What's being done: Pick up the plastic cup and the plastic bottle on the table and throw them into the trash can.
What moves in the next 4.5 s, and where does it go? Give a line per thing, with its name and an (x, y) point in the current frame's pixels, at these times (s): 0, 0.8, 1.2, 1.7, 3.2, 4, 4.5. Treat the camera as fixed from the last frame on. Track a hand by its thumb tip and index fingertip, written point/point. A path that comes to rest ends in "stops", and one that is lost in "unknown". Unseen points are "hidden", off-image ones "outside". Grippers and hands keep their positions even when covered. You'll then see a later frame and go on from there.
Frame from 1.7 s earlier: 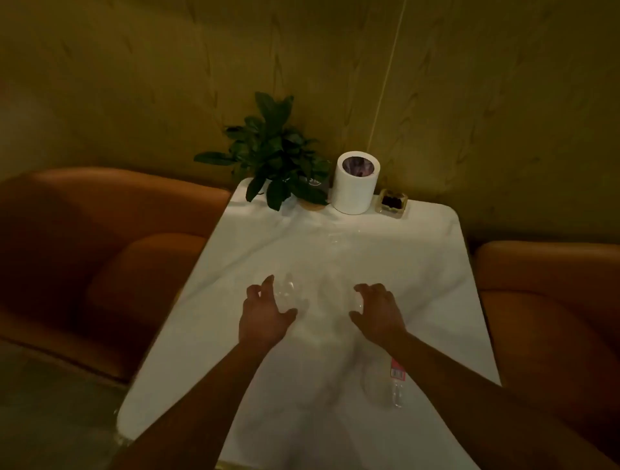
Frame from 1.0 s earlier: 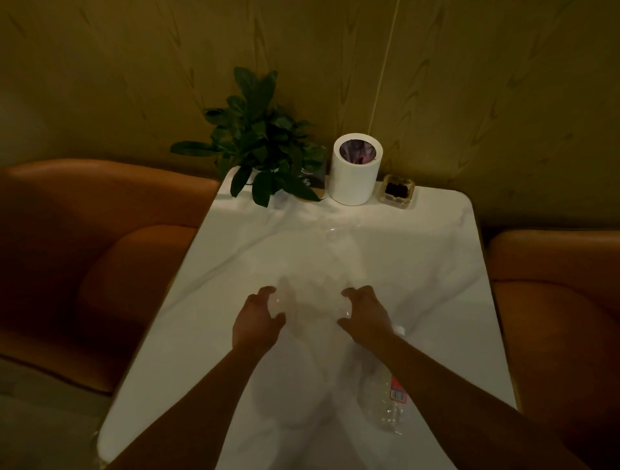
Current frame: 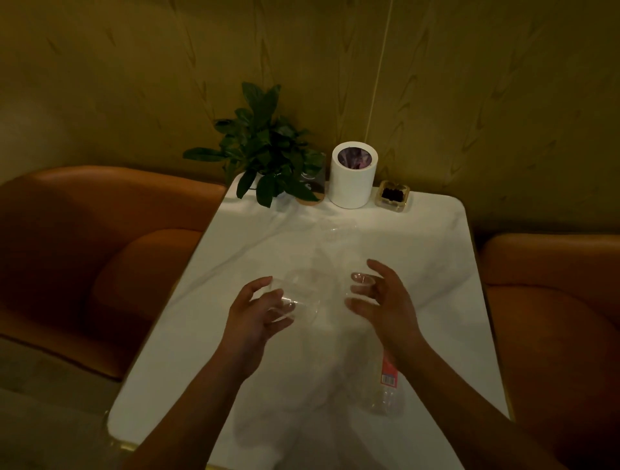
clear plastic cup: (294, 300) (321, 299) (305, 277) (286, 265) (326, 307) (316, 322) (312, 348)
clear plastic cup: (356, 287) (341, 292) hidden hidden hidden hidden hidden
clear plastic bottle with red label: (387, 374) (387, 374) (387, 374) (387, 374) (387, 374) (384, 347) (381, 372)
left hand: (281, 294)/(276, 284) (323, 305)/(313, 297) (318, 287)/(304, 271) (300, 275)/(287, 268) (338, 325)/(329, 301) (330, 342)/(315, 320) (325, 367)/(306, 343)
right hand: (346, 302)/(367, 264) (353, 285)/(342, 288) (329, 249)/(329, 250) (341, 246)/(338, 222) (378, 309)/(380, 298) (369, 355)/(394, 334) (370, 381)/(390, 354)

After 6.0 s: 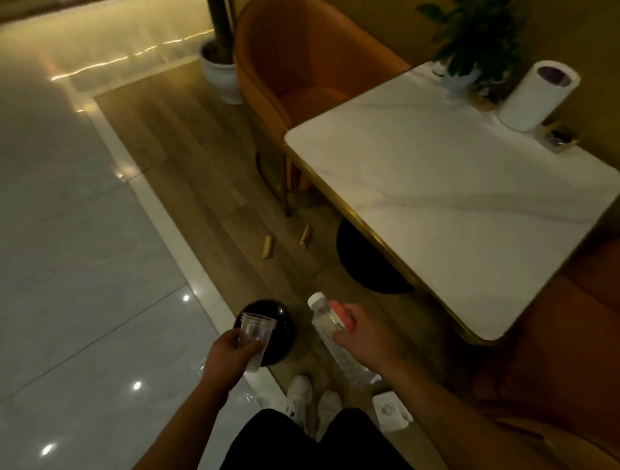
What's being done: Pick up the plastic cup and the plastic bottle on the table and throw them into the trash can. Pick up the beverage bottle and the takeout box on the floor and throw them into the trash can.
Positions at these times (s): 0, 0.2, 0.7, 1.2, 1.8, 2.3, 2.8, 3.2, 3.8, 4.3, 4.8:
clear plastic cup: (254, 338) (236, 367) (237, 362) (251, 350) (256, 347) (262, 342) (267, 337) (267, 337) (267, 337) hidden hidden
clear plastic bottle with red label: (338, 334) (319, 358) (298, 365) (282, 348) (276, 346) (272, 335) (282, 340) stops
left hand: (263, 341)/(248, 333) (246, 370)/(225, 364) (242, 364)/(225, 360) (250, 351)/(237, 342) (255, 350)/(248, 338) (251, 349)/(245, 339) (267, 376)/(260, 356) (303, 406)/(296, 384) (357, 426)/(358, 400) (392, 434)/(390, 412) (387, 394)/(389, 372)
right hand: (330, 334)/(338, 312) (316, 358)/(319, 339) (289, 363)/(293, 346) (271, 346)/(280, 334) (264, 339)/(273, 331) (268, 344)/(273, 336) (294, 368)/(299, 358) (349, 408)/(352, 402) outside (423, 468)/(428, 456) (398, 414)/(413, 400)

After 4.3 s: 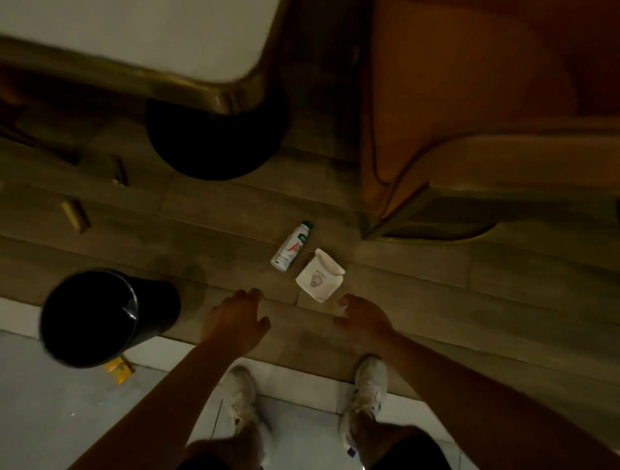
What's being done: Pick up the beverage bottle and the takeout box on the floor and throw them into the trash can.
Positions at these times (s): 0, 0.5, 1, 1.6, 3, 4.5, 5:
white AD beverage bottle with green cap: (292, 246) (292, 246) (298, 246) (281, 249) outside outside (32, 349)
white paper takeout box: (320, 276) (320, 276) (320, 279) (318, 266) outside outside (60, 300)
left hand: (268, 316)/(261, 292) (292, 270)/(283, 248) (296, 265)/(288, 239) (281, 261)/(274, 241) outside outside (51, 344)/(45, 360)
right hand: (333, 319)/(338, 302) (320, 279)/(327, 255) (326, 266)/(330, 254) (329, 254)/(332, 250) (314, 420)/(313, 408) outside/(1, 282) (79, 279)/(82, 272)

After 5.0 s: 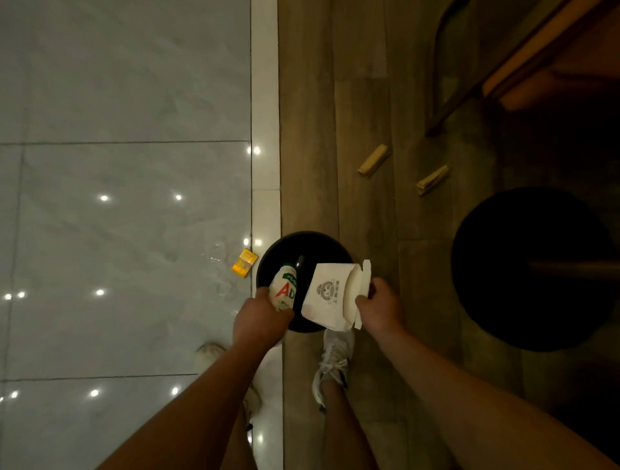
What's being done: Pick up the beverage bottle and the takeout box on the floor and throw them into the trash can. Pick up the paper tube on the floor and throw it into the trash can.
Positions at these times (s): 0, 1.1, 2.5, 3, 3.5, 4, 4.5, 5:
white AD beverage bottle with green cap: (283, 290) (282, 271) stops
white paper takeout box: (335, 295) (303, 274) stops
brown paper tube: (373, 159) (373, 159) (373, 159) (373, 159) (373, 159) (373, 159) (373, 159) (366, 169)
left hand: (292, 309)/(271, 293) (280, 314)/(269, 295) outside outside outside (350, 51)/(372, 54) (373, 145)/(390, 157) (369, 158)/(378, 165)
right hand: (358, 297)/(362, 288) (329, 314)/(333, 302) (59, 193)/(120, 182) (178, 33)/(230, 63) outside/(348, 25) (371, 118)/(381, 137) (409, 171)/(414, 179) (422, 177)/(434, 187)

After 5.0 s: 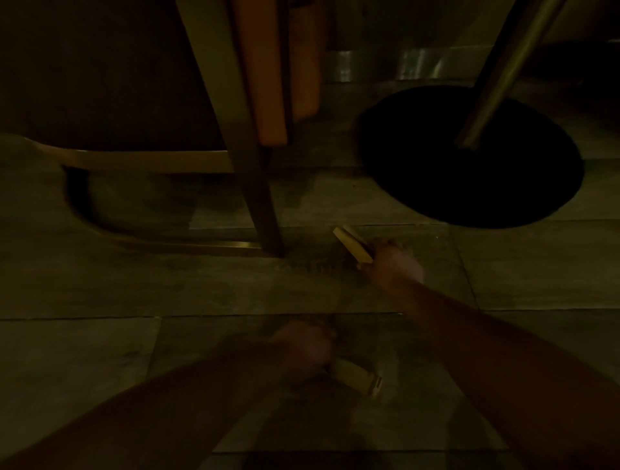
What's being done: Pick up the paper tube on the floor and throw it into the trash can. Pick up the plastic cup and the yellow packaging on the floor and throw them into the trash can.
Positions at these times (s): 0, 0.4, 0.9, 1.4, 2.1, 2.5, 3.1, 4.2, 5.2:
brown paper tube: (353, 375) (327, 322) (306, 284) (314, 387) hidden hidden hidden outside outside
brown paper tube: (354, 245) (357, 249) (361, 251) (401, 371) hidden hidden hidden hidden hidden
left hand: (324, 364)/(332, 343) (308, 332)/(313, 303) (294, 301)/(290, 278) (291, 435)/(286, 391) unknown
right hand: (360, 264)/(374, 246) (377, 264)/(376, 265) (386, 271)/(386, 273) (431, 427)/(445, 433) unknown

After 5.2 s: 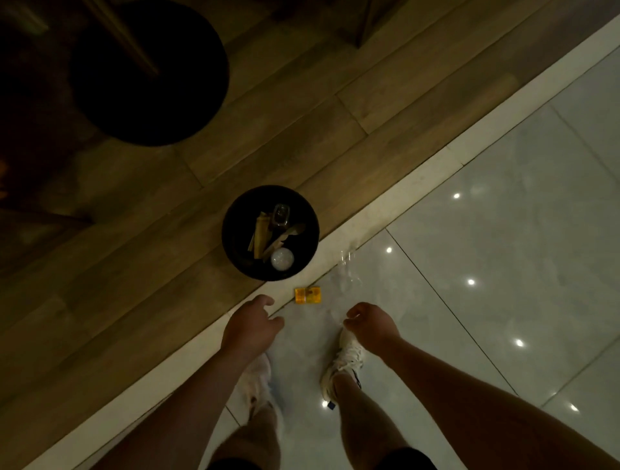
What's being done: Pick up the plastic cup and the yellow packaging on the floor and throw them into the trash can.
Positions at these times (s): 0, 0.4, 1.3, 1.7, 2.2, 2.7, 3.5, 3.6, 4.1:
clear plastic cup: hidden hidden (334, 317) (324, 301) (330, 297) (334, 300) (324, 294) stops
clear plastic cup: (347, 257) (347, 257) (347, 257) (347, 257) hidden hidden (349, 261) (353, 260) (337, 271)
left hand: (282, 317)/(273, 301) (304, 352)/(297, 329) (331, 325)/(333, 304) (322, 311)/(317, 290) (330, 309)/(326, 283) (341, 312)/(339, 291) (332, 304)/(325, 287) (326, 303)/(320, 287) (329, 302)/(320, 284)
right hand: (346, 319)/(348, 315) (367, 328)/(368, 319) (351, 301)/(349, 273) (361, 302)/(360, 276) (349, 299)/(344, 281) (341, 294)/(340, 284) (353, 264)/(355, 256) (359, 263)/(360, 263) (348, 279)/(346, 278)

